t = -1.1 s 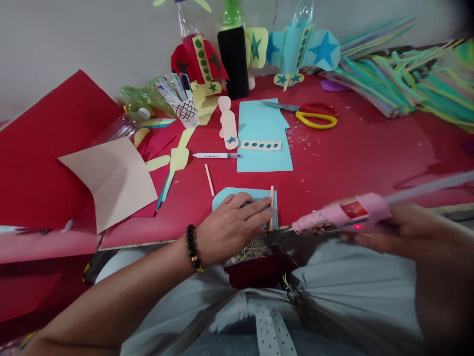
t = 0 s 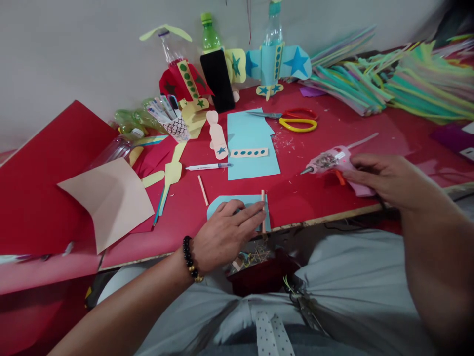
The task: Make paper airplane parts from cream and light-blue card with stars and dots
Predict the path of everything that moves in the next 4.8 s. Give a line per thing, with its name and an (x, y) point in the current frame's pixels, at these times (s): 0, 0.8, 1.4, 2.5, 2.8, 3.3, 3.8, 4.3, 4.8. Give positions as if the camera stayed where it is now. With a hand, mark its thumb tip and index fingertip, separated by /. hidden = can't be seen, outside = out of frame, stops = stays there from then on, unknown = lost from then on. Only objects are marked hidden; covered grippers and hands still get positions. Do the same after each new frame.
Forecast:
pink hot glue gun: (341, 163) (332, 167) stops
right hand: (341, 173)/(339, 174) (276, 245)/(261, 237) (270, 242)/(264, 235) (275, 242)/(269, 236) (276, 243)/(269, 237) (275, 241)/(269, 236) stops

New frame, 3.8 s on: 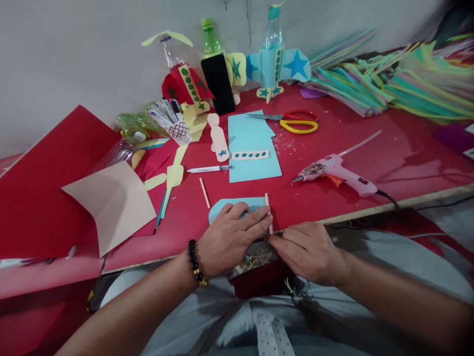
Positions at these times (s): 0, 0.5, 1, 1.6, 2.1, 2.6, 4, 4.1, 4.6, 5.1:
left hand: (252, 233)/(272, 219) (253, 233)/(273, 220) (262, 233)/(273, 219) (261, 232)/(272, 219) stops
right hand: (278, 244)/(272, 240) (277, 242)/(272, 238) (277, 242)/(273, 240) (283, 242)/(273, 235) (280, 239)/(273, 237) (280, 239)/(273, 237) (279, 239)/(280, 243) (279, 238)/(280, 243) (278, 239)/(281, 244) (280, 239)/(278, 241)

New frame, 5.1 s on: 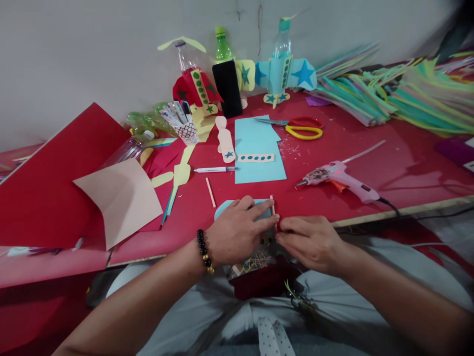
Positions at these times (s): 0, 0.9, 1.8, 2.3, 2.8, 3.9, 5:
light-blue rounded card wing: (246, 208) (246, 208) (253, 218) (249, 224) (255, 189) (238, 190) (171, 170)
thin cream stick: (274, 215) (274, 214) (274, 212) (272, 210) (266, 222) (232, 216) (175, 184)
left hand: (264, 231)/(278, 219) (266, 228)/(279, 221) (251, 216)/(257, 201) (224, 199)/(224, 203) (244, 233)/(254, 213) (228, 208)/(227, 218) (160, 180)/(158, 189)
right hand: (283, 240)/(281, 242) (283, 241)/(279, 242) (283, 242)/(276, 237) (292, 236)/(282, 233) (287, 198)/(292, 193) (266, 213)/(265, 200) (277, 221)/(268, 220)

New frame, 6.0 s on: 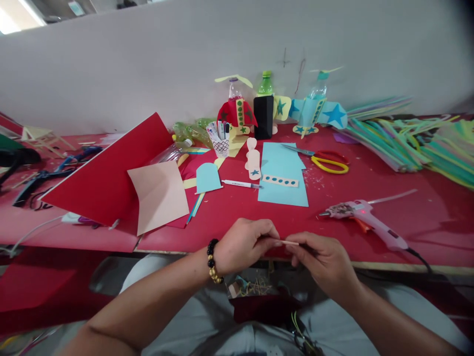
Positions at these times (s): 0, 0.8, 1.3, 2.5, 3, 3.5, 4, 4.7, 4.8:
light-blue rounded card wing: (290, 158) (290, 158) (290, 158) (290, 158) (290, 158) (290, 158) (291, 159) (255, 227) (254, 233)
thin cream stick: (285, 242) (286, 243) (280, 238) (329, 208) (325, 215) (317, 218) (319, 222) (313, 226) (309, 227)
cream card tail piece with blue stars: (253, 164) (253, 164) (253, 164) (253, 164) (254, 164) (246, 178) stops
left hand: (280, 241)/(278, 245) (282, 241)/(280, 244) (256, 210)/(252, 221) (274, 256)/(260, 260) (251, 166)/(253, 149) (257, 151)/(264, 153) (283, 167)/(280, 157) (255, 213)/(255, 212) (252, 224)/(252, 217)
right hand: (289, 247)/(283, 245) (291, 248)/(284, 246) (296, 246)/(291, 245) (350, 216)/(343, 223) (347, 221)/(339, 228) (339, 225)/(333, 231) (338, 230)/(333, 232) (335, 234)/(327, 233) (330, 234)/(323, 232)

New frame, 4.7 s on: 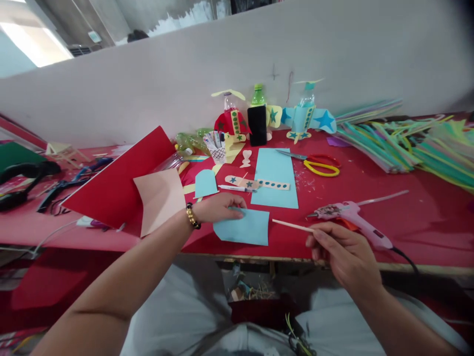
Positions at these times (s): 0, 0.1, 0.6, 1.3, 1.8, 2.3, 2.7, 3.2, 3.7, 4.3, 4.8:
light-blue rounded card wing: (244, 227) (244, 234) (245, 232) (233, 240) (245, 222) (243, 224) (243, 224) (243, 224) (232, 236) (241, 230) (237, 227)
thin cream stick: (294, 225) (292, 226) (285, 228) (286, 227) (272, 237) (255, 232) (258, 231) (259, 241) (261, 232) (256, 233) (254, 232)
left hand: (245, 215)/(245, 214) (243, 225)/(244, 220) (243, 268)/(249, 241) (246, 224)/(238, 226) (244, 252)/(251, 236) (244, 254)/(255, 241) (243, 255)/(257, 239) (242, 255)/(256, 241) (234, 252)/(242, 250) (248, 220)/(257, 213) (240, 239)/(258, 235)
right hand: (315, 233)/(310, 233) (311, 234)/(307, 232) (302, 234)/(300, 231) (304, 232)/(301, 229) (290, 234)/(283, 232) (269, 222)/(265, 227) (269, 221)/(264, 224) (270, 225)/(264, 232) (277, 226)/(275, 231) (270, 222)/(268, 228) (263, 217)/(259, 226)

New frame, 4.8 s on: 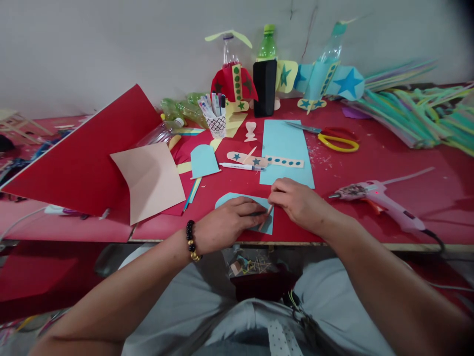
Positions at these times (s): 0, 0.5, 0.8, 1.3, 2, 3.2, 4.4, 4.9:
pink hot glue gun: (376, 195) (374, 193) (374, 192) (359, 196) (334, 202) (325, 200) stops
right hand: (277, 199)/(271, 208) (327, 188)/(323, 185) (373, 209)/(386, 194) unknown

